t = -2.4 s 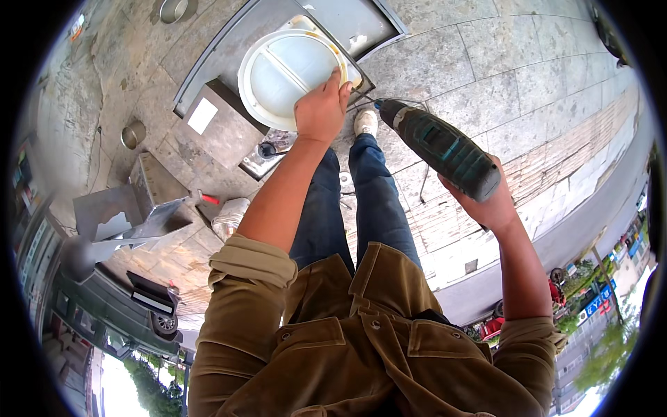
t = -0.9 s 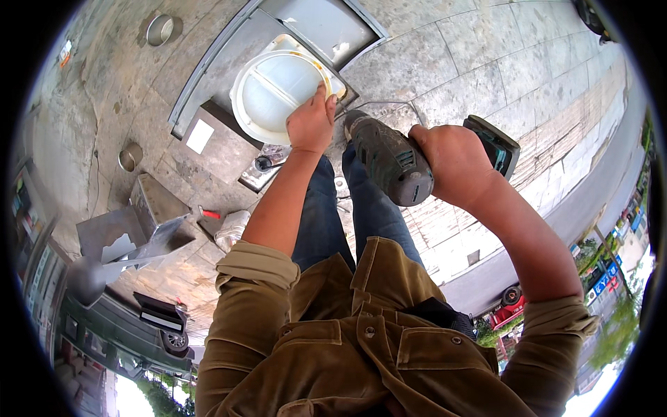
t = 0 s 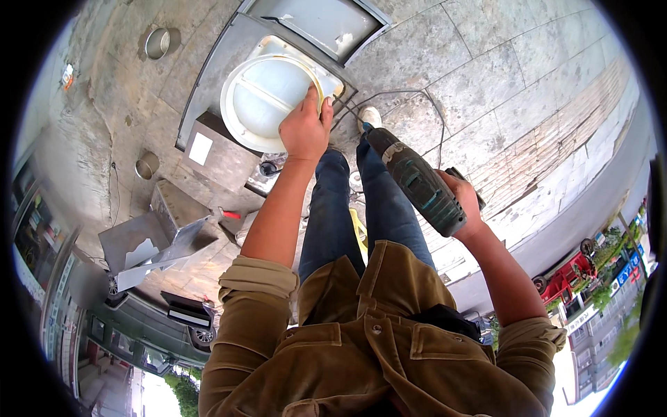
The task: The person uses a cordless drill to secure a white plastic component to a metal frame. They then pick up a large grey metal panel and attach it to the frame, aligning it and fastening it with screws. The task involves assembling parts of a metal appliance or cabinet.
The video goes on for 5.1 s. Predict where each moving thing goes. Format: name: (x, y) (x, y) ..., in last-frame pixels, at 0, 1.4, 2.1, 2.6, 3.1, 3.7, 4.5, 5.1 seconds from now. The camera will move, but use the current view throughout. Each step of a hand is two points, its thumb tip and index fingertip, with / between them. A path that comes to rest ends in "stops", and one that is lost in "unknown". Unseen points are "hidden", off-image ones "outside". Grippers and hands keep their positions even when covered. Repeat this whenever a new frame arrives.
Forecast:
black and teal cordless drill: (419, 185) (457, 189) (474, 196) (472, 192) (468, 195) (497, 118) (431, 64) (331, 39)
left hand: (328, 101)/(314, 86) (281, 99)/(288, 94) (286, 131)/(290, 116) (281, 130)/(290, 127) (285, 119)/(292, 116) (219, 111)/(237, 110) (241, 106)/(233, 103) (242, 106)/(235, 102)
right hand: (425, 204)/(427, 178) (444, 219)/(444, 202) (465, 228)/(459, 215) (464, 223)/(457, 209) (457, 226)/(449, 203) (485, 156)/(484, 153) (446, 113)/(446, 76) (345, 51)/(337, 30)

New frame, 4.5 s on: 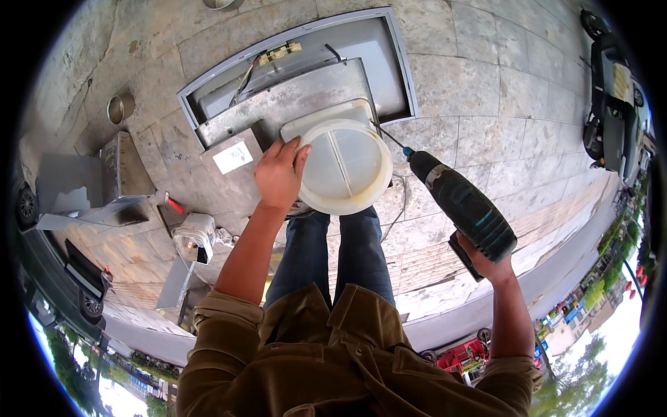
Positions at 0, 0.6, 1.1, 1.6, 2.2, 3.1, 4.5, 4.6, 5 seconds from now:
black and teal cordless drill: (465, 208) (455, 194) (450, 185) (449, 202) (439, 224) (438, 213) (438, 188) (442, 192) (474, 200)
left hand: (307, 149)/(299, 140) (308, 150)/(300, 140) (311, 150)/(301, 141) (308, 158)/(302, 144) (294, 162)/(292, 149) (294, 157)/(292, 145) (308, 153)/(302, 141) (310, 153)/(303, 142) (259, 159)/(271, 147)
right hand: (457, 243)/(470, 222) (462, 213)/(462, 191) (460, 201)/(468, 188) (454, 222)/(458, 198) (455, 238)/(462, 215) (460, 222)/(463, 204) (460, 200)/(461, 182) (461, 203)/(463, 186) (476, 221)/(476, 208)

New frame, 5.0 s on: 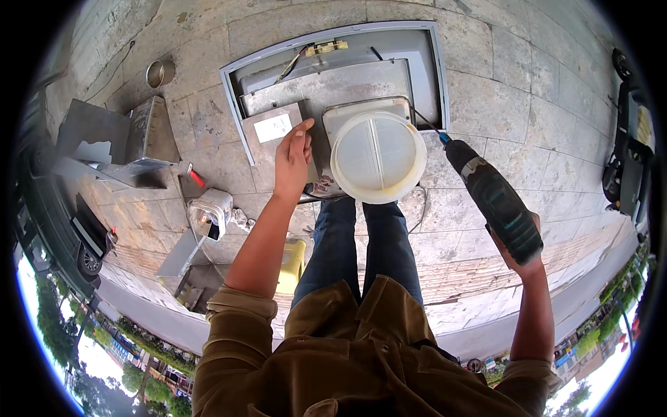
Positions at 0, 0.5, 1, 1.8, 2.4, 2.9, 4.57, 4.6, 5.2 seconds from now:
black and teal cordless drill: (496, 203) (480, 256) (471, 255) (458, 252) (441, 259) (431, 265) (396, 266) (397, 266) (421, 273)
left hand: (301, 133)/(313, 125) (305, 164)/(315, 158) (301, 168)/(314, 161) (299, 162)/(302, 165) (301, 160)/(305, 165) (298, 160)/(303, 163) (345, 177)/(351, 181) (344, 176)/(350, 180) (345, 171)/(348, 175)
right hand: (496, 223)/(497, 211) (467, 282)/(469, 273) (454, 291)/(459, 265) (449, 278)/(443, 266) (434, 277)/(428, 264) (417, 272)/(421, 261) (402, 284)/(404, 265) (402, 284)/(404, 265) (423, 288)/(419, 274)

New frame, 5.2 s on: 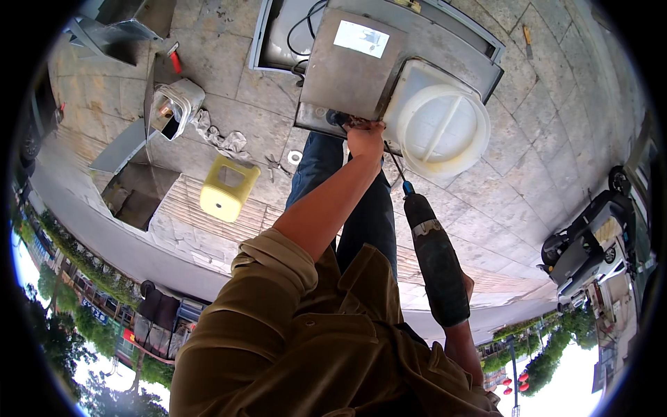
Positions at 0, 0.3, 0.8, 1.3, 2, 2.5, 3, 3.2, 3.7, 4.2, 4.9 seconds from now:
black and teal cordless drill: (437, 259) (446, 263) (444, 262) (421, 253) (414, 232) (434, 217) (481, 224) (491, 224) (470, 240) (468, 230) (493, 233)
left hand: (379, 121)/(380, 126) (373, 126)/(374, 129) (376, 131)/(381, 136) (384, 128)/(387, 139) (387, 125)/(388, 135) (386, 139)/(388, 139) (385, 136)/(387, 131) (386, 138)/(388, 131) (386, 142)/(387, 131) (379, 146)/(383, 144) (386, 141)/(389, 134)
right hand: (434, 273)/(434, 258) (434, 276)/(440, 261) (433, 276)/(439, 262) (423, 268)/(431, 250) (416, 258)/(430, 229) (431, 243)/(439, 221) (470, 254)/(470, 236) (477, 256)/(477, 238) (455, 262)/(461, 242) (460, 247)/(466, 235) (478, 258)/(486, 242)

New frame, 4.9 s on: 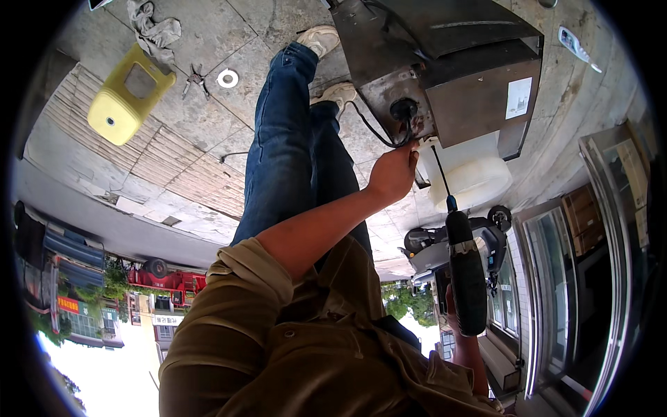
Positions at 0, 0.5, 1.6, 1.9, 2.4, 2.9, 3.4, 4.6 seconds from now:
black and teal cordless drill: (466, 273) (458, 272) (481, 258) (485, 255) (469, 254) (459, 283) (434, 284) (444, 279)
left hand: (416, 154)/(416, 145) (417, 152)/(417, 145) (404, 176)/(407, 162) (398, 177)/(398, 175) (384, 159)/(395, 164) (367, 146)/(377, 143) (453, 178)/(452, 176) (515, 180)/(507, 185)
right hand: (449, 287)/(456, 277) (439, 289)/(445, 279) (475, 274)/(481, 259) (481, 273)/(482, 262) (469, 276)/(480, 261) (439, 296)/(449, 288) (411, 302)/(422, 286) (420, 298)/(431, 284)

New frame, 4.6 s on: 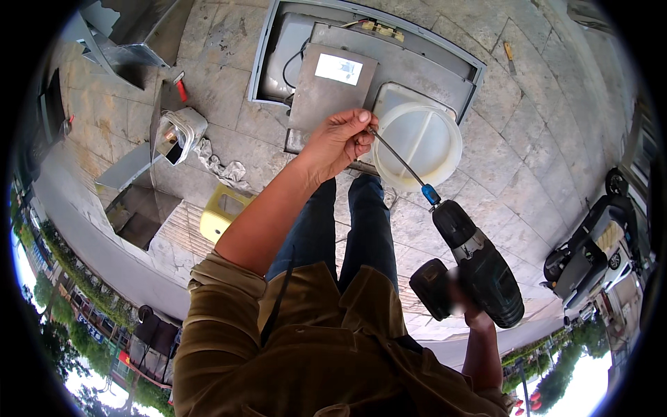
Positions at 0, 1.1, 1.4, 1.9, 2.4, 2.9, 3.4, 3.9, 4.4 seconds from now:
black and teal cordless drill: (477, 266) (511, 165) (515, 166) (507, 156) (485, 124) (474, 119) (513, 146) (529, 241) (521, 242)
left hand: (364, 113)/(373, 122) (388, 130)/(388, 120) (388, 131)/(388, 121) (388, 131)/(387, 120) (391, 130)/(389, 121) (392, 130)/(390, 122) (361, 112)/(373, 108) (406, 99)/(413, 105) (447, 106)/(451, 116)
right hand: (454, 297)/(460, 276) (501, 199)/(509, 172) (507, 198)/(517, 174) (507, 187)/(512, 161) (492, 142)/(494, 127) (487, 136)/(490, 123) (522, 159)/(520, 147) (514, 267)/(519, 248) (511, 263)/(514, 249)

